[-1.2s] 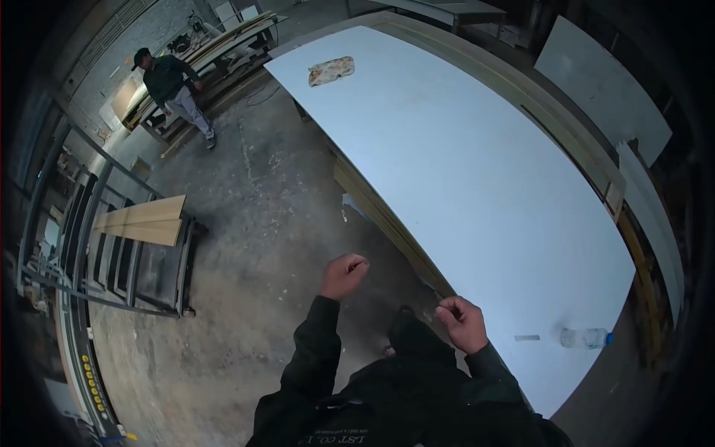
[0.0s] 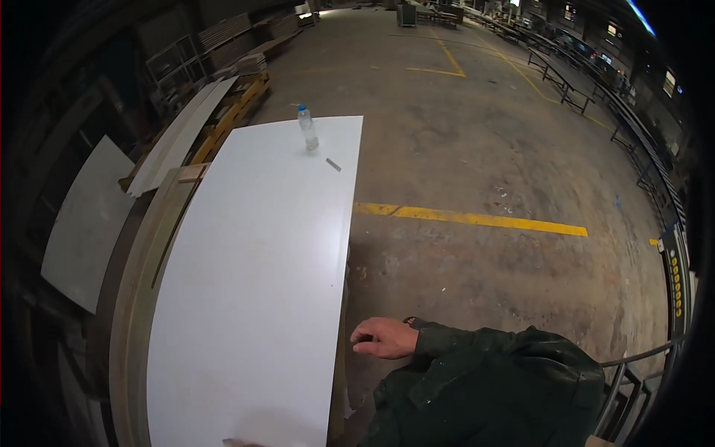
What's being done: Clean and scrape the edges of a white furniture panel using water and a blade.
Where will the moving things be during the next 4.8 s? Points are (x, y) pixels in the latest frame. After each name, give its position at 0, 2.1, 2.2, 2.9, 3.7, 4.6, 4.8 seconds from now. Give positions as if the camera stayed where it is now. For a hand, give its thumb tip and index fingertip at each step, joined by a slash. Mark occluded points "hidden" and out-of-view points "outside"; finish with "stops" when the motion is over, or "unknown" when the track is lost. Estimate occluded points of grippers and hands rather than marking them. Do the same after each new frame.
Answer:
clear plastic bottle with blue cap: (307, 129) (326, 98) (326, 95) (330, 85) (307, 129) (283, 145) (284, 153)
stained beige rag: hidden (347, 72) (347, 72) (345, 70) (350, 98) (351, 97) (315, 107)
left hand: (261, 427)/(255, 426) (329, 102)/(324, 98) (329, 99)/(324, 95) (330, 93)/(326, 90) (319, 138)/(309, 145) (281, 151)/(274, 167) (287, 163)/(281, 175)
right hand: (358, 352)/(356, 343) (345, 90)/(341, 94) (345, 91)/(341, 95) (342, 84)/(336, 89) (367, 123)/(357, 121) (360, 123)/(350, 119) (310, 127)/(303, 126)

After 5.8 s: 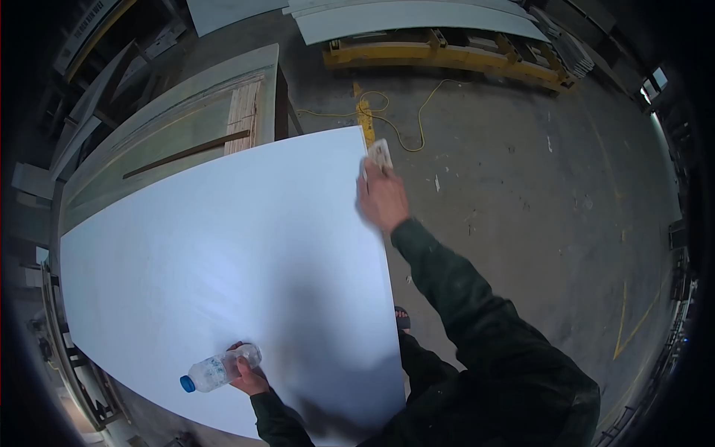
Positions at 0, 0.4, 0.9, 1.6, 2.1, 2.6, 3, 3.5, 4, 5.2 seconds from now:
stained beige rag: (379, 160) (383, 175) (401, 228) (332, 415) (303, 380) (288, 379) stops
small metal blade: hidden hidden hidden (269, 399) (272, 402) (327, 421) (382, 193) (346, 129) (349, 130) (367, 135)
left hand: (239, 358)/(234, 347) (239, 356)/(232, 344) (239, 344)/(240, 339) (276, 401)/(261, 393) (272, 409)/(265, 408) (342, 408)/(337, 406) (368, 206)/(368, 202) (343, 138)/(339, 141) (347, 138)/(343, 139) (359, 140)/(354, 142)
right hand: (362, 170)/(367, 156) (367, 185)/(367, 168) (388, 258)/(387, 238) (321, 410)/(315, 401) (338, 391)/(344, 365) (425, 350)/(411, 331) (391, 178)/(391, 181) (349, 122)/(352, 123) (350, 123)/(353, 124) (374, 130)/(377, 132)

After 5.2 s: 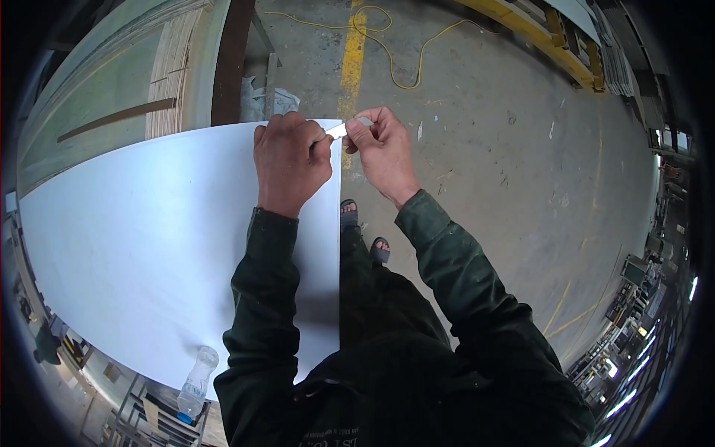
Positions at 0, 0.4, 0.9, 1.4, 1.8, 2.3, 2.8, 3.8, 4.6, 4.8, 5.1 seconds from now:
small metal blade: (337, 132) (337, 118) (335, 143) (333, 182) (329, 230) (327, 287) (332, 338) (335, 393) (332, 430) (325, 431) (302, 420)
left hand: (323, 140)/(315, 145) (323, 130)/(316, 131) (320, 150)/(315, 155) (316, 189)/(314, 195) (316, 237)/(313, 241) (317, 293)/(314, 296) (322, 343)/(319, 345) (327, 396)/(326, 398) (329, 432)/(328, 432) (326, 435)/(325, 435) (299, 424)/(298, 424)
right hand: (349, 122)/(354, 124) (352, 111)/(357, 112) (350, 134)/(356, 134) (348, 174)/(354, 172) (343, 221)/(350, 217) (342, 278)/(347, 274) (345, 332)/(350, 328) (344, 390)/(347, 386) (342, 427)/(338, 426) (332, 428)/(330, 428) (321, 415)/(321, 415)

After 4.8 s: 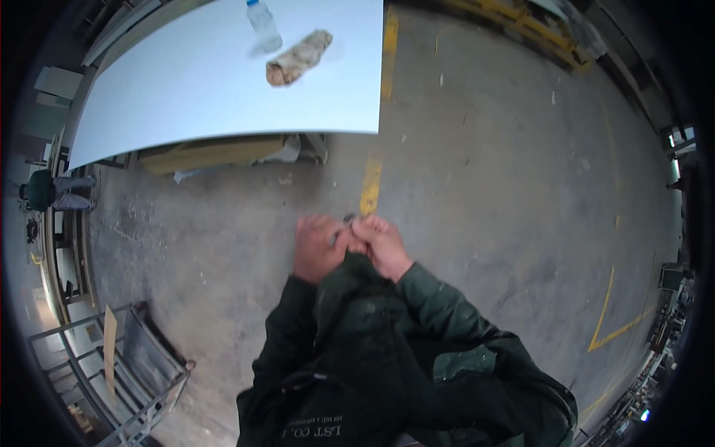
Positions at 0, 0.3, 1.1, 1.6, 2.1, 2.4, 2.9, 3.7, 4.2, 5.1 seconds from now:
clear plastic bottle with blue cap: (264, 23) (264, 23) (264, 23) (264, 23) (271, 38) (177, 61) (70, 128) (62, 141) (64, 137) (58, 136)
stained beige rag: (298, 59) (298, 59) (298, 59) (295, 71) (285, 85) (194, 95) (83, 140) (71, 151) (72, 150) (75, 144)
small metal blade: (345, 222) (308, 243) hidden hidden (180, 238) (162, 280) (98, 250) (71, 203) (72, 155) (59, 148)
left hand: (344, 234)/(342, 234) (300, 256)/(299, 258) (197, 262)/(198, 263) (216, 163)/(218, 168) (174, 244)/(174, 248) (159, 283)/(161, 286) (97, 252)/(97, 253) (70, 207)/(70, 206) (72, 158)/(71, 156) (63, 140)/(67, 131)
right hand: (357, 221)/(355, 227) (339, 254)/(339, 258) (418, 212)/(427, 209) (274, 66)/(319, 43) (275, 49)/(298, 38) (188, 70)/(197, 58) (80, 133)/(85, 121) (69, 145)/(73, 136) (71, 142)/(76, 135) (74, 149)/(75, 150)

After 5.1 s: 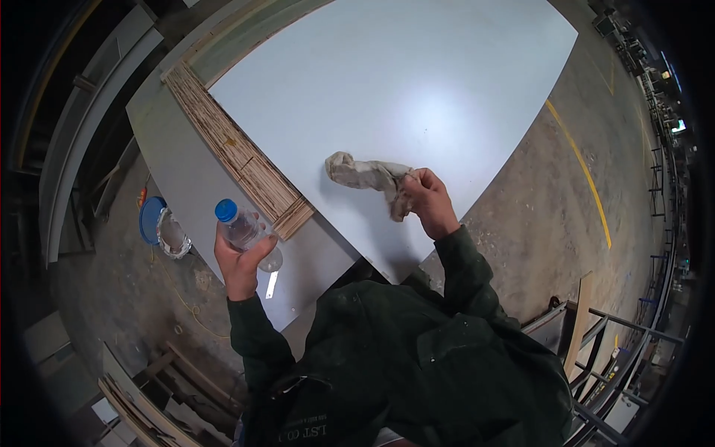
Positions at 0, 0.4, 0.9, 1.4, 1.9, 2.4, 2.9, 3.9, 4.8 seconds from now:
clear plastic bottle with blue cap: (248, 235) (290, 213) (337, 204) (353, 206) (359, 210) (378, 209) (381, 201) (361, 198) (402, 136)
stained beige rag: (371, 179) (408, 187) (426, 174) (442, 184) (431, 201) (426, 215) (411, 204) (396, 205) (373, 171)
left hand: (271, 238)/(244, 209) (312, 229)/(287, 189) (336, 219)/(335, 174) (346, 224)/(342, 179) (351, 229)/(349, 184) (366, 225)/(368, 181) (363, 218)/(371, 176) (354, 208)/(361, 188) (372, 153)/(379, 136)
right hand: (406, 178)/(408, 181) (441, 184)/(441, 164) (462, 183)/(464, 164) (477, 182)/(482, 155) (485, 177)/(471, 160) (460, 189)/(444, 167) (464, 187)/(442, 165) (421, 196)/(417, 173) (434, 148)/(435, 134)

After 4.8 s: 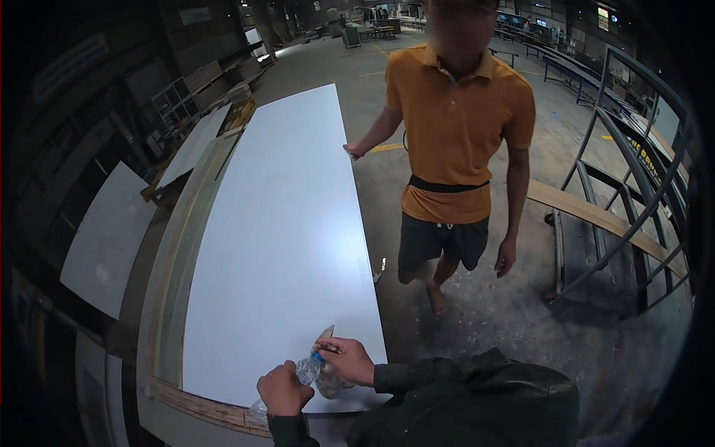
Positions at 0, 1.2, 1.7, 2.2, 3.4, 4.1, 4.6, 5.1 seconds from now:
clear plastic bottle with blue cap: (288, 387) (307, 380) (319, 437) outside outside outside stops
stained beige rag: (330, 369) (342, 351) (330, 381) (341, 421) (327, 295) (364, 310) (342, 353) (263, 372)
left hand: (298, 389)/(291, 380) (325, 367)/(308, 358) (320, 408)/(312, 408) (335, 440)/(326, 444) outside outside outside outside
right hand: (320, 352)/(315, 342) (324, 327)/(313, 317) (302, 378)/(294, 377) (306, 423)/(298, 421) (303, 267)/(298, 266) (350, 269)/(347, 275) (356, 376)/(342, 369) (288, 398)/(272, 396)

